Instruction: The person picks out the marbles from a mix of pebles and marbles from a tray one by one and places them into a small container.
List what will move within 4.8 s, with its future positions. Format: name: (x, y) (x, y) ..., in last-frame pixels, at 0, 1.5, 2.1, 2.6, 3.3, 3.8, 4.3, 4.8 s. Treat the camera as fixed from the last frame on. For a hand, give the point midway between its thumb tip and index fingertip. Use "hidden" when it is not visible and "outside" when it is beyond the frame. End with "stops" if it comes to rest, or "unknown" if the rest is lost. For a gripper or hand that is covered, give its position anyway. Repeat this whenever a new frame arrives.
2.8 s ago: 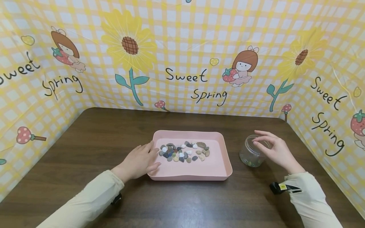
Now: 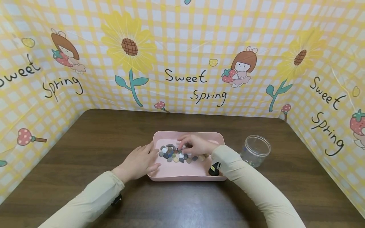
green glass marble: (180, 151) (181, 143) (189, 137) (198, 136) (209, 136) (220, 135) (232, 137) (242, 138)
right hand: (175, 150) (175, 141) (183, 136) (191, 136) (203, 136) (213, 136) (226, 136) (237, 138)

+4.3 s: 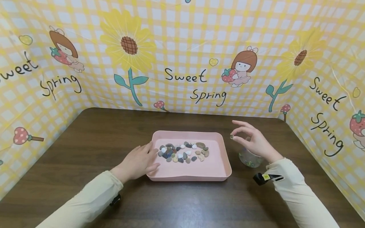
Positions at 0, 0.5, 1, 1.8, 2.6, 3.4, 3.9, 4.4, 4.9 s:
green glass marble: (232, 137) (242, 138) (253, 140) hidden hidden hidden hidden hidden hidden
right hand: (226, 136) (237, 138) (247, 141) (256, 141) (239, 130) (199, 130) (182, 135) (172, 141) (169, 145)

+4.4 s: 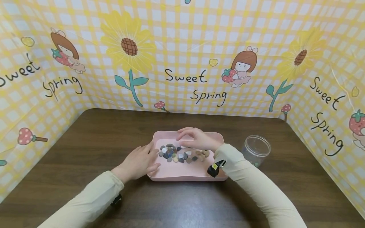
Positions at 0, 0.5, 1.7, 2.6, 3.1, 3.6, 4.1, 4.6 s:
red glass marble: (175, 152) (175, 152) (175, 150) (180, 141) (186, 139) (193, 137) (202, 137) (208, 136)
right hand: (173, 141) (169, 146) (169, 149) (174, 141) (180, 138) (187, 137) (196, 136) (202, 136)

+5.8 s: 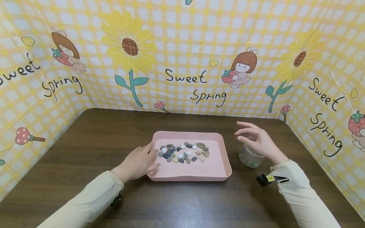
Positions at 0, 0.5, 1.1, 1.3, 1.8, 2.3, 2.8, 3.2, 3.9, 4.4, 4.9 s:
red glass marble: (237, 137) (249, 138) (251, 142) hidden hidden hidden hidden hidden hidden hidden hidden
right hand: (230, 136) (241, 138) (244, 141) (243, 142) (242, 137) (217, 133) (194, 135) (180, 139) (170, 145) (168, 151) (168, 154)

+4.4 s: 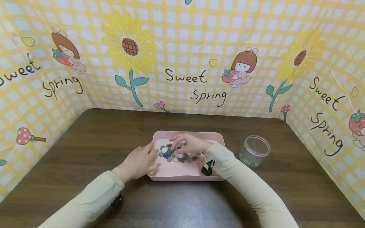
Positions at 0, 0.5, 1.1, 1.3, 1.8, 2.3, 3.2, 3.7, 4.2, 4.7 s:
yellow-green glass marble: (173, 156) (173, 155) (173, 155) (173, 151) (175, 146) (181, 142) (193, 142) (199, 143) (208, 142) (215, 141)
right hand: (168, 151) (169, 154) (168, 154) (169, 150) (171, 144) (176, 142) (188, 140) (195, 142) (202, 142) (210, 141)

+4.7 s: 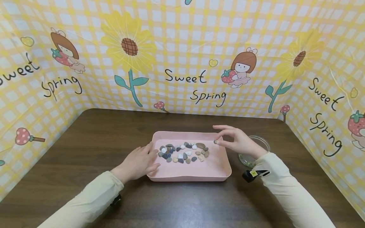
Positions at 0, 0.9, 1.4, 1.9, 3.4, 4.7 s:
yellow-green glass marble: (215, 142) (237, 138) (249, 138) (255, 140) hidden hidden
right hand: (209, 142) (231, 138) (242, 138) (247, 138) (224, 128) (175, 137)

